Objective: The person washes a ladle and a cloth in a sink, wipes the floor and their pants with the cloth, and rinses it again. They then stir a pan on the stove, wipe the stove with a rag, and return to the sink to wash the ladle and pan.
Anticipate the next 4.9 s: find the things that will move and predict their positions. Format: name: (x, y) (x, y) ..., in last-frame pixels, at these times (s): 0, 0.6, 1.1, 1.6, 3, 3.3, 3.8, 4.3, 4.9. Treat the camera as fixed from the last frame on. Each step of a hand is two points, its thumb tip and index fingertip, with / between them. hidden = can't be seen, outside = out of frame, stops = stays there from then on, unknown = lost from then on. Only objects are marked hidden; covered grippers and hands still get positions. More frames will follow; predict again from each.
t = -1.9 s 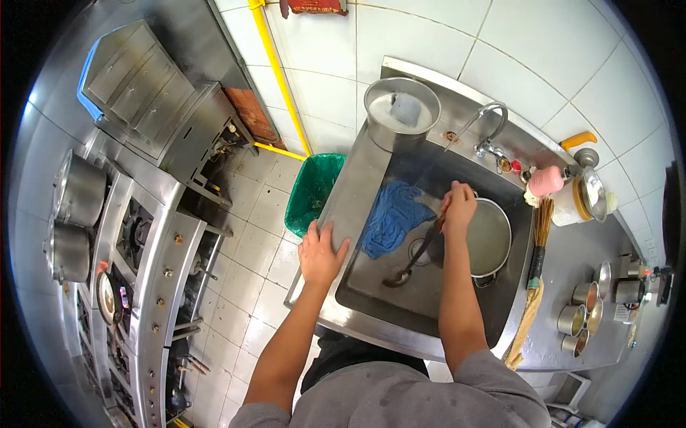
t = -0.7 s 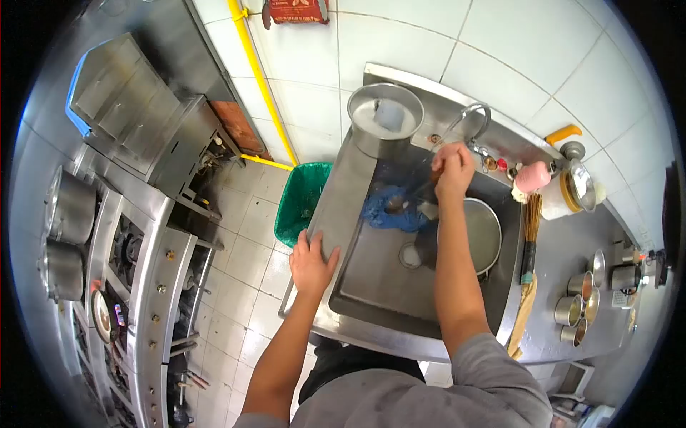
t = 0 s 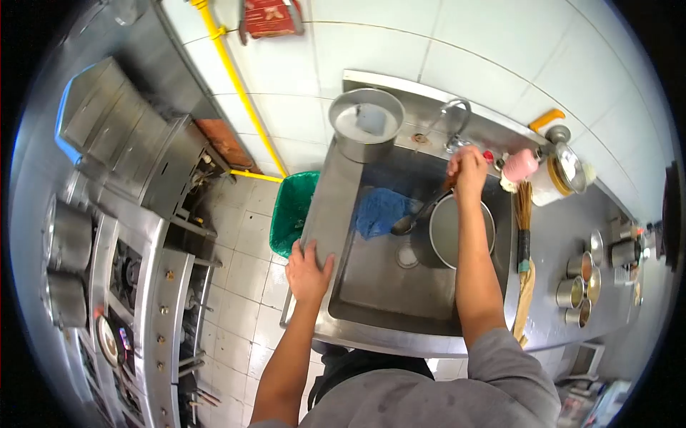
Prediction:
metal ladle with wooden handle: (424, 210) (404, 188) (425, 205) (406, 188) (416, 225) (436, 263) (468, 307) (478, 322) (543, 343)
light blue cloth: (381, 214) (387, 215) (385, 213) (379, 210) (405, 225) (394, 223) (388, 220) (400, 189) (412, 188)
darker blue cloth: (384, 200) (371, 209) (370, 221) (365, 220) (385, 211) stops
right hand: (456, 147)/(452, 153) (444, 147)/(440, 158) (441, 159)/(439, 167) (415, 141)/(412, 148) (444, 192)/(443, 201) (473, 252)/(474, 259) (499, 322)/(496, 327) (507, 325)/(510, 329) (595, 399)/(588, 394)

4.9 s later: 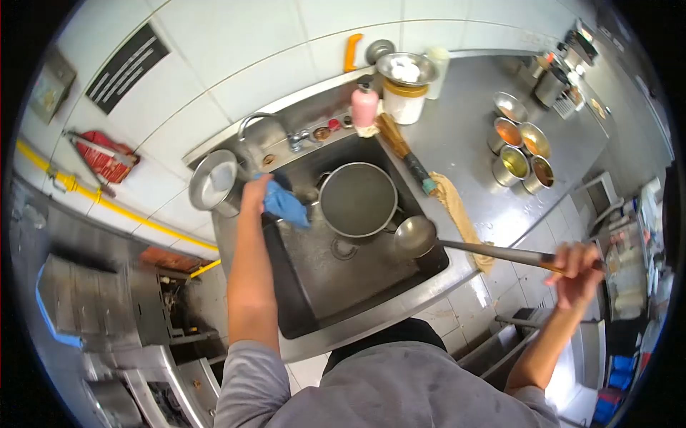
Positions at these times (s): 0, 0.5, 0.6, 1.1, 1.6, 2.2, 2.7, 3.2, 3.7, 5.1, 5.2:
metal ladle with wooden handle: (477, 248) (424, 207) (399, 211) (398, 231) hidden hidden (389, 228) stops
light blue cloth: (283, 202) (275, 194) (274, 191) (278, 198) (279, 206) (266, 192) (278, 203) (265, 185) (278, 185) (262, 174) (259, 169)
left hand: (267, 170)/(270, 179) (263, 175)/(260, 170) (261, 176)/(259, 172) (263, 174)/(264, 171) (268, 193)/(263, 185) (251, 206)/(254, 203) (269, 195)/(275, 190) (259, 199)/(270, 200) (256, 171)/(274, 171) (257, 169)/(273, 170) (240, 162)/(264, 158)
right hand: (592, 271)/(580, 266) (506, 247)/(509, 244) (442, 241)/(451, 237) (429, 252)/(423, 237) (303, 216)/(295, 187) (270, 182)/(268, 175) (268, 202)/(272, 194) (262, 187)/(265, 174) (273, 164)/(274, 165) (257, 158)/(252, 158) (250, 160)/(248, 160)

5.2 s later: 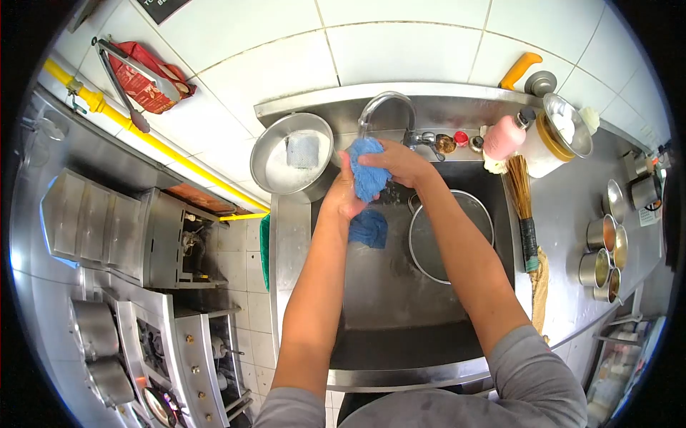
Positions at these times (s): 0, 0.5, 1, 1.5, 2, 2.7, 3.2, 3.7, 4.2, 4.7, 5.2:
light blue cloth: (368, 169) (369, 182) (380, 244) (372, 285) outside outside outside outside outside (326, 423) (328, 423)
left hand: (346, 150)/(375, 154) (389, 186)/(388, 182) (391, 252)/(383, 245) (382, 295)/(366, 284) outside outside outside outside (310, 426)/(301, 420) (319, 424)/(311, 419) (321, 423)/(326, 420)
right hand: (362, 155)/(354, 147) (352, 166)/(341, 153) (361, 221)/(362, 229) (369, 257)/(364, 270) outside/(280, 424) outside outside outside outside outside outside

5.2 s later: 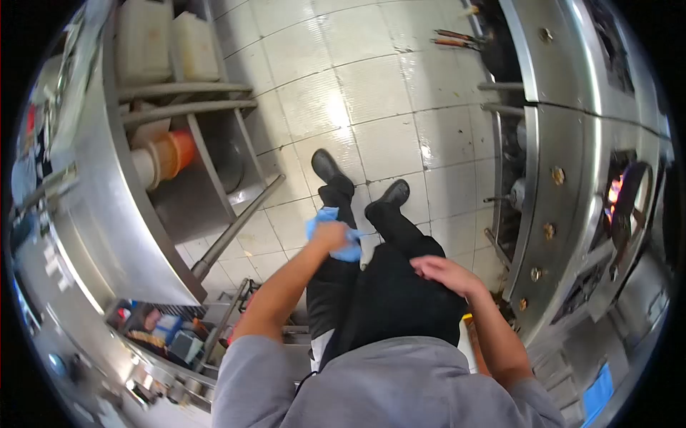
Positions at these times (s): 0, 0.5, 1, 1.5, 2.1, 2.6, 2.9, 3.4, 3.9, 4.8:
light blue cloth: (336, 235) (456, 173) (382, 201) (408, 187) (397, 135) (401, 166) (407, 121) (330, 148) (309, 152) (313, 186)
left hand: (345, 241)/(341, 232) (412, 236)/(410, 189) (358, 274)/(346, 279) (359, 242)/(342, 253) (354, 244)/(337, 257) (349, 237)/(338, 249) (353, 227)/(339, 236) (328, 142)/(322, 150) (305, 148)/(303, 144) (320, 192)/(320, 190)
right hand: (422, 268)/(418, 264) (462, 181)/(467, 172) (375, 207)/(380, 198) (407, 193)/(400, 196) (400, 142)/(398, 135) (396, 167)/(399, 170) (405, 134)/(406, 130) (335, 161)/(333, 153) (331, 193)/(326, 181) (336, 191)/(330, 182)

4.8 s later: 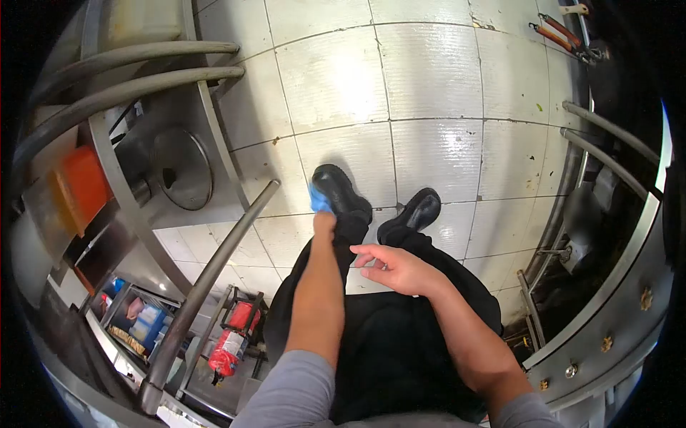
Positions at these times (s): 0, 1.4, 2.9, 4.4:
light blue cloth: (319, 199) outside outside outside
left hand: (330, 211)/(330, 205) outside outside outside
right hand: (365, 271)/(354, 248) outside outside outside

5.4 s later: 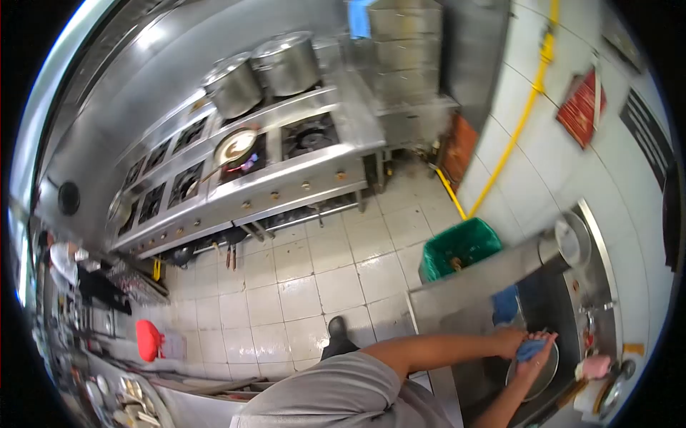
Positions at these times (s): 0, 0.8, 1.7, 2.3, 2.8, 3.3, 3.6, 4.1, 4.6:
light blue cloth: (531, 349) (224, 239) (270, 148) (303, 159) (347, 106) (193, 93) (149, 117) (146, 103) (156, 82)
left hand: (515, 348)/(522, 337) (222, 251)/(220, 238) (246, 187)/(255, 193) (260, 236)/(263, 240) (223, 247)/(226, 251) (161, 121)/(156, 121) (138, 117)/(138, 111) (121, 116)/(119, 115) (132, 93)/(133, 95)
right hand: (555, 331)/(545, 333) (234, 230)/(231, 225) (269, 134)/(270, 132) (309, 160)/(306, 159) (347, 103)/(347, 97) (194, 82)/(197, 80) (149, 96)/(148, 90) (155, 70)/(152, 69) (165, 53)/(161, 53)

